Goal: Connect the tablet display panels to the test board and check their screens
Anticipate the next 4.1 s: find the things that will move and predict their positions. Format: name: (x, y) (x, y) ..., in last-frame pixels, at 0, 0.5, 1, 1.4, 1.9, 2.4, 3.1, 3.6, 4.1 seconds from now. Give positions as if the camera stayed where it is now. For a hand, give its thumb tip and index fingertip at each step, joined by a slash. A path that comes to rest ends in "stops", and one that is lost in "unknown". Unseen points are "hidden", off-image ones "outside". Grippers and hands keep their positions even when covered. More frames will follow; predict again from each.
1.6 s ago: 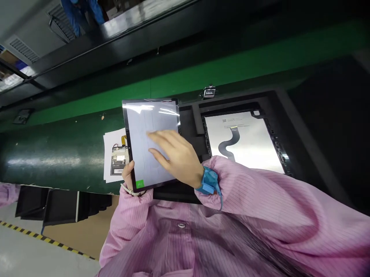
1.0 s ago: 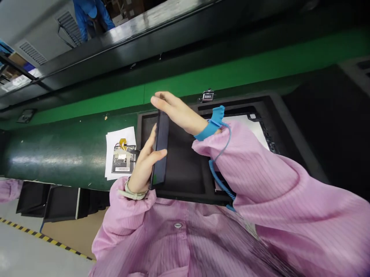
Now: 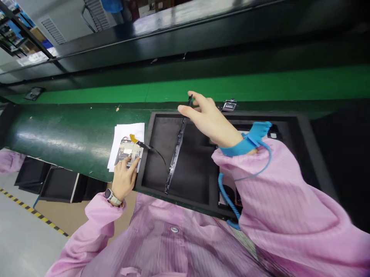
tablet display panel: (179, 145) (176, 151) (176, 150) (176, 150) (176, 150) (176, 150) (175, 148) (168, 77) (174, 72)
tablet display panel: (263, 138) (263, 138) (263, 138) (263, 138) (263, 138) (263, 138) (263, 138) (263, 138) (267, 165)
test board's orange flex cable: (134, 139) (141, 145) (143, 146) (145, 145) (145, 146) (134, 134) (134, 134) hidden hidden
left hand: (134, 168)/(138, 158) (138, 143)/(140, 147) (143, 145)/(144, 149) (145, 145)/(145, 150) (145, 145)/(145, 151) (119, 139)/(116, 133) (159, 159)/(147, 137) (168, 73)/(165, 88) (194, 75)/(192, 72)
right hand: (180, 109)/(184, 96) (193, 125)/(191, 117) (148, 149)/(146, 153) (147, 148)/(148, 152) (147, 149)/(149, 152) (171, 127)/(164, 133) (187, 111)/(184, 118) (259, 137)/(259, 124) (259, 172)/(273, 166)

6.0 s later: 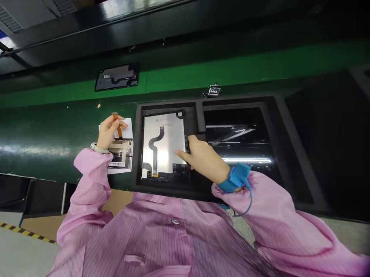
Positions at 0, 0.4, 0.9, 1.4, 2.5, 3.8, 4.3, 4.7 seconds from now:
test board's orange flex cable: (118, 125) (119, 126) (131, 134) (138, 145) (138, 145) (140, 145) (135, 142) (124, 137)
left hand: (119, 118)/(124, 120) (120, 124)/(124, 125) (131, 133)/(133, 142) (142, 143)/(138, 151) (145, 145)/(138, 153) (145, 146)/(140, 152) (139, 144)/(138, 144) (127, 169)/(130, 158)
right hand: (176, 151)/(184, 147) (158, 139)/(161, 134) (148, 136)/(144, 148) (144, 146)/(146, 153) (145, 147)/(146, 154) (145, 147)/(147, 153) (147, 150)/(149, 145) (181, 167)/(187, 150)

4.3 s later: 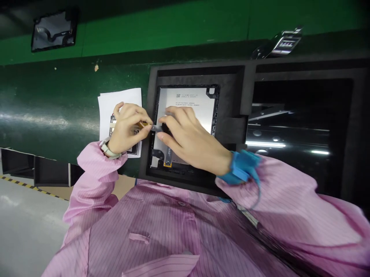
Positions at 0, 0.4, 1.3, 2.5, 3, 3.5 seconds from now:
tablet display panel: (184, 131) (183, 133) (189, 129) hidden (179, 118) (175, 118)
test board's orange flex cable: (145, 125) (130, 119) (130, 119) hidden hidden hidden
left hand: (148, 125)/(146, 125) (132, 153)/(135, 140) (162, 165)/(165, 150) unknown
right hand: (161, 135)/(161, 126) (201, 158)/(212, 136) (206, 157)/(215, 125) (173, 160)/(178, 116) (165, 162)/(190, 77) (177, 161)/(179, 137)

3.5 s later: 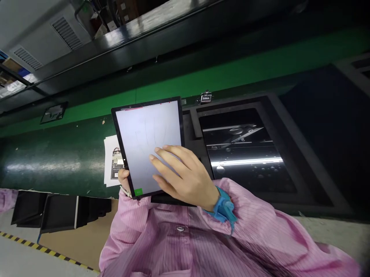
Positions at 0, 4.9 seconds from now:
left hand: (128, 165)/(141, 144) (124, 153)/(139, 147)

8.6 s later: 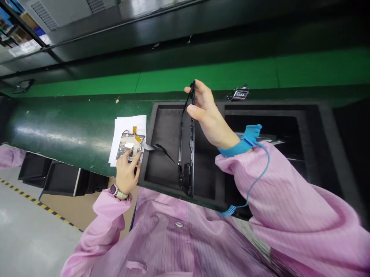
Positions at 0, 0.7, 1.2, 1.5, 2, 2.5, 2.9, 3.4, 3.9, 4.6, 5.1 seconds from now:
tablet display panel: (190, 140) (187, 144) (179, 144) (179, 144) (179, 144) (183, 144) (181, 141) (174, 101) (167, 59) stops
tablet display panel: (269, 142) (269, 142) (269, 142) (269, 142) (269, 142) (269, 142) (269, 142) (269, 142) (261, 155) outside (242, 137)
test board's orange flex cable: (136, 135) (140, 135) (146, 140) (148, 141) (149, 139) (139, 133) stops
left hand: (138, 163)/(140, 152) (139, 138)/(142, 135) (144, 138)/(143, 144) (148, 142)/(147, 145) (148, 138)/(147, 143) (162, 162)/(172, 142) (161, 133)/(158, 127) unknown
right hand: (184, 108)/(188, 80) (201, 126)/(202, 116) (164, 136)/(162, 137) (152, 142)/(151, 146) (151, 140)/(152, 145) (182, 113)/(182, 111) (212, 96)/(206, 92) (246, 158)/(251, 143) (223, 149)/(240, 131) outside (296, 137)/(279, 153)

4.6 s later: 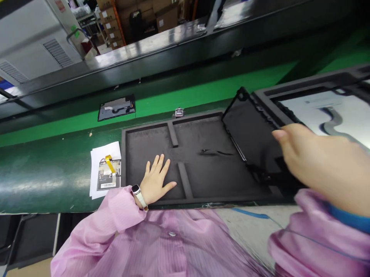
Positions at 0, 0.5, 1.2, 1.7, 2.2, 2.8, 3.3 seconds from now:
tablet display panel: (260, 142) (183, 147) (151, 161) stops
test board's orange flex cable: (110, 163) (110, 163) (100, 156) (105, 146) (118, 153) (124, 164) (124, 164)
left hand: (175, 183)/(170, 161) (147, 164)/(149, 155) (111, 155)/(117, 156) (109, 149)/(115, 155) (122, 156)/(125, 162) (131, 163)/(132, 168) (131, 164)/(131, 170)
right hand: (277, 133)/(275, 145) (208, 141)/(209, 152) (168, 157)/(165, 157) (143, 151)/(141, 153) (133, 160)/(136, 167) (135, 166)/(138, 170) (134, 166)/(138, 171)

